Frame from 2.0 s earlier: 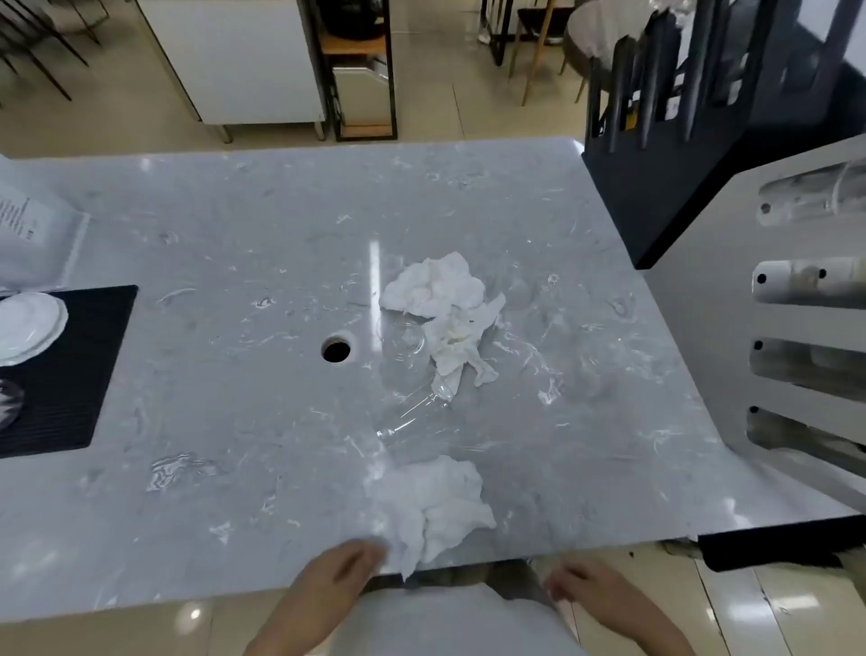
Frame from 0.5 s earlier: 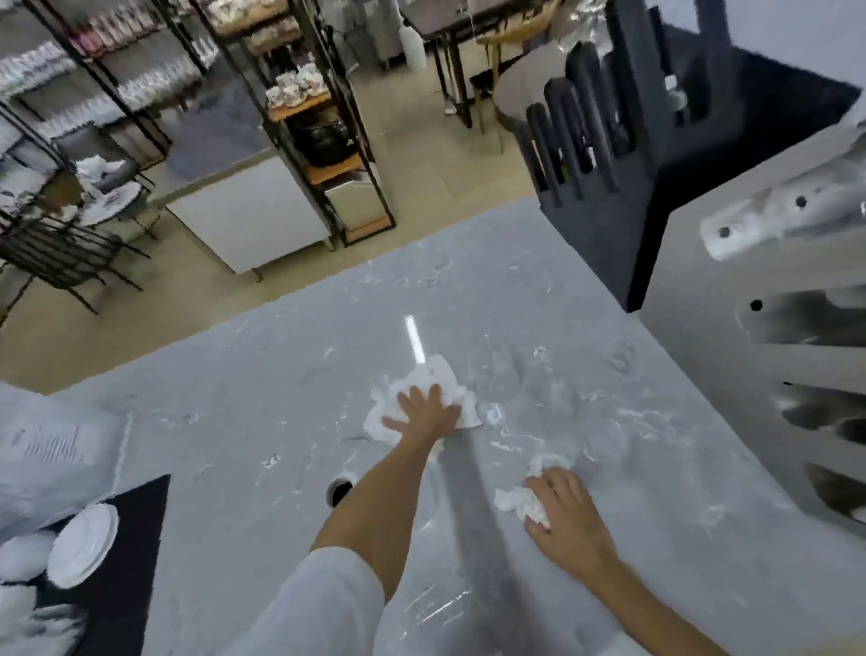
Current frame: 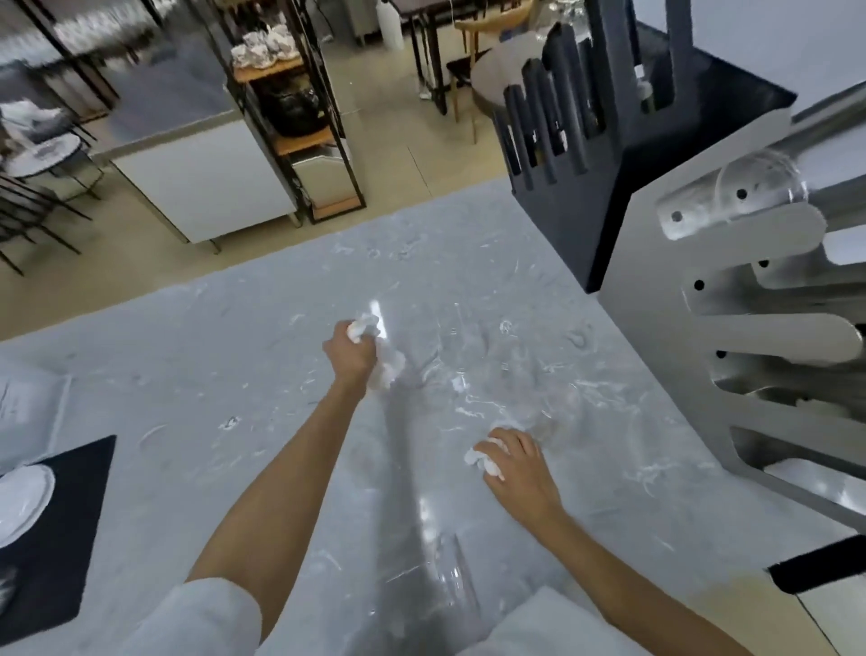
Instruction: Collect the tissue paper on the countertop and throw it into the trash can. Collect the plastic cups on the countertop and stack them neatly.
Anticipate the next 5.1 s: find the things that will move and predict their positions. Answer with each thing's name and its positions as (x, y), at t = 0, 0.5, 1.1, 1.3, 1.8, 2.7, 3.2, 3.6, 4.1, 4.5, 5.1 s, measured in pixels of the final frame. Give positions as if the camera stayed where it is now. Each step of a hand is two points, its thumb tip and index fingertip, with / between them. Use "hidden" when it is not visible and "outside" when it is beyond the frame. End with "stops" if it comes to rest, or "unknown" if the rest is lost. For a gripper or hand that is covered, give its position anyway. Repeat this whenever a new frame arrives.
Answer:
crumpled white tissue: (365, 338) (458, 383) outside outside outside outside hidden hidden hidden hidden hidden
crumpled white tissue: (379, 354) (472, 386) outside outside outside outside hidden hidden hidden hidden hidden
twisted white tissue: (487, 460) (503, 420) outside outside outside outside hidden hidden hidden hidden hidden
clear plastic cup: (453, 579) (453, 579) (453, 579) (453, 579) (453, 579) (453, 579) (453, 579) (408, 608) (466, 526) (479, 504) (478, 473)
clear plastic cup: hidden hidden hidden hidden hidden hidden (553, 417) (553, 417) (553, 417) (563, 403) (530, 448)
left hand: (363, 340)/(365, 331) (476, 377)/(495, 382) outside outside outside outside (517, 611)/outside (394, 611)/(370, 585) (496, 537)/(444, 485) (510, 528)/(460, 473) (491, 493)/(419, 407)
right hand: (494, 470)/(481, 456) (495, 417)/(496, 387) outside outside outside outside (638, 608)/(639, 626) (430, 572)/(396, 519) (503, 565)/(485, 515) (531, 425)/(538, 380) (526, 453)/(537, 399)

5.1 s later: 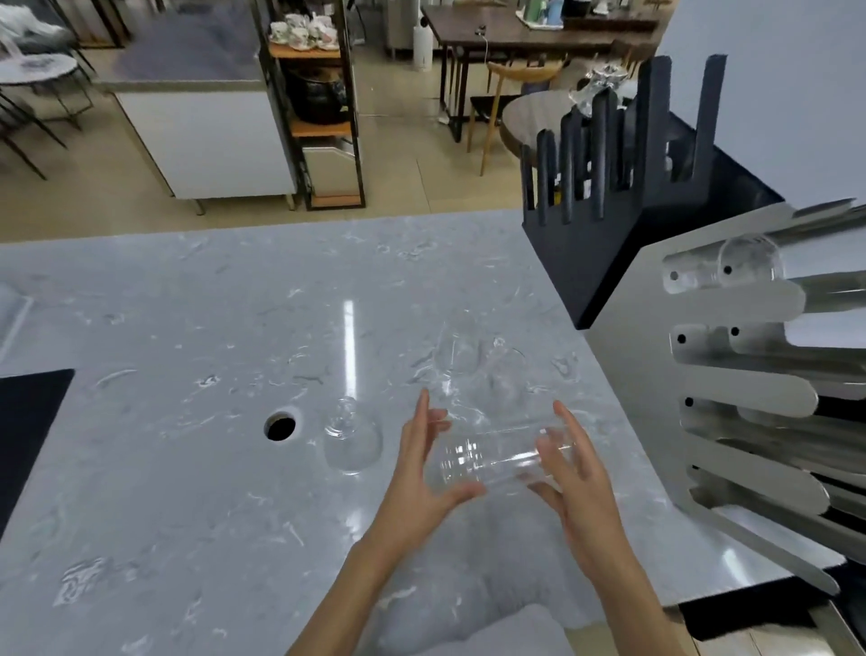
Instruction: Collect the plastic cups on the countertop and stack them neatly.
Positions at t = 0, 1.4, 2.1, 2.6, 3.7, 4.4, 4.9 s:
clear plastic cup: (484, 459) (341, 488) (249, 523) (366, 487) (324, 503) (373, 510) (358, 522)
clear plastic cup: (517, 453) (360, 482) (280, 516) (387, 491) (345, 504) (389, 509) (376, 519)
clear plastic cup: (507, 383) (383, 470) (296, 508) (400, 492) (357, 502) (399, 508) (387, 516)
clear plastic cup: (350, 436) (350, 436) (395, 459) (485, 517) (363, 496) (405, 506) (392, 513)
clear plastic cup: (460, 348) (460, 348) (460, 348) (460, 348) (470, 380) (478, 475) (470, 480)
left hand: (489, 482)/(428, 393) (331, 487)/(336, 461) (236, 515)/(236, 502) (353, 470)/(343, 446) (306, 491)/(300, 478) (359, 494)/(352, 479) (340, 509)/(329, 493)
right hand: (531, 449)/(545, 403) (427, 478)/(407, 406) (381, 469)/(374, 428) (510, 507)/(498, 499) (451, 394)/(444, 370) (454, 484)/(456, 452) (454, 482)/(454, 452)

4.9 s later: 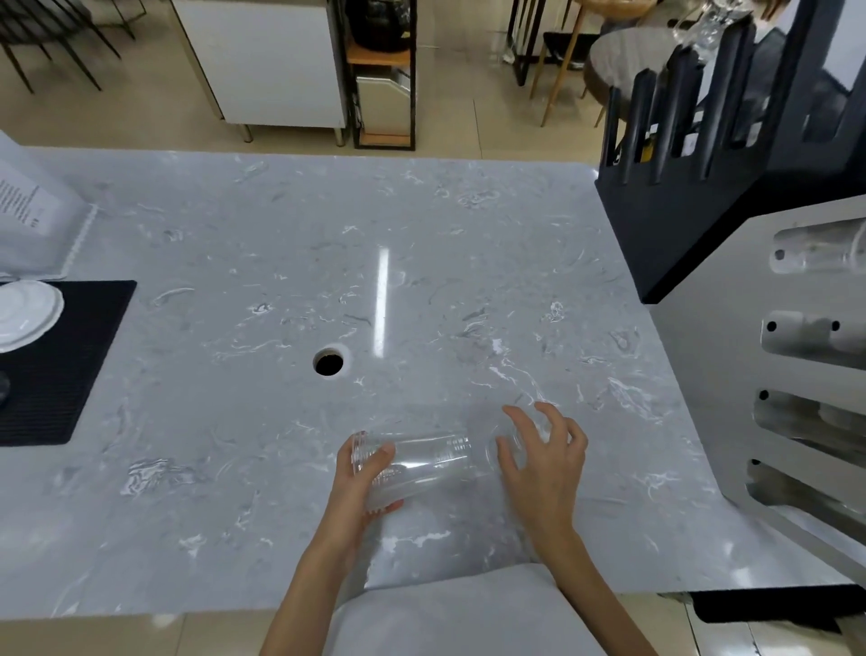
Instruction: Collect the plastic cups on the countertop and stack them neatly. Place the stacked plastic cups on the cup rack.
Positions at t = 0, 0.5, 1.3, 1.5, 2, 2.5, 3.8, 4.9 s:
clear plastic cup: (409, 464) (406, 462) (473, 394) (470, 399) (583, 475) (780, 429) outside outside
clear plastic cup: (417, 463) (415, 461) (474, 398) (470, 401) (578, 474) (775, 427) outside outside
clear plastic cup: (425, 461) (423, 459) (475, 402) (470, 404) (573, 473) (768, 424) outside outside
clear plastic cup: (433, 460) (430, 458) (477, 406) (470, 407) (569, 472) (770, 422) outside outside
clear plastic cup: (511, 440) (509, 442) (479, 414) (471, 411) (558, 470) (745, 417) outside outside
left hand: (392, 449)/(378, 432) (391, 444)/(375, 429) (465, 419)/(418, 344) (495, 444)/(439, 351) (589, 495)/(564, 391) (735, 390)/(703, 340) (843, 240)/(844, 252) outside
right hand: (502, 440)/(507, 411) (519, 424)/(535, 396) (497, 430)/(485, 412) (479, 448)/(487, 408) (587, 477)/(615, 425) outside/(831, 429) outside outside

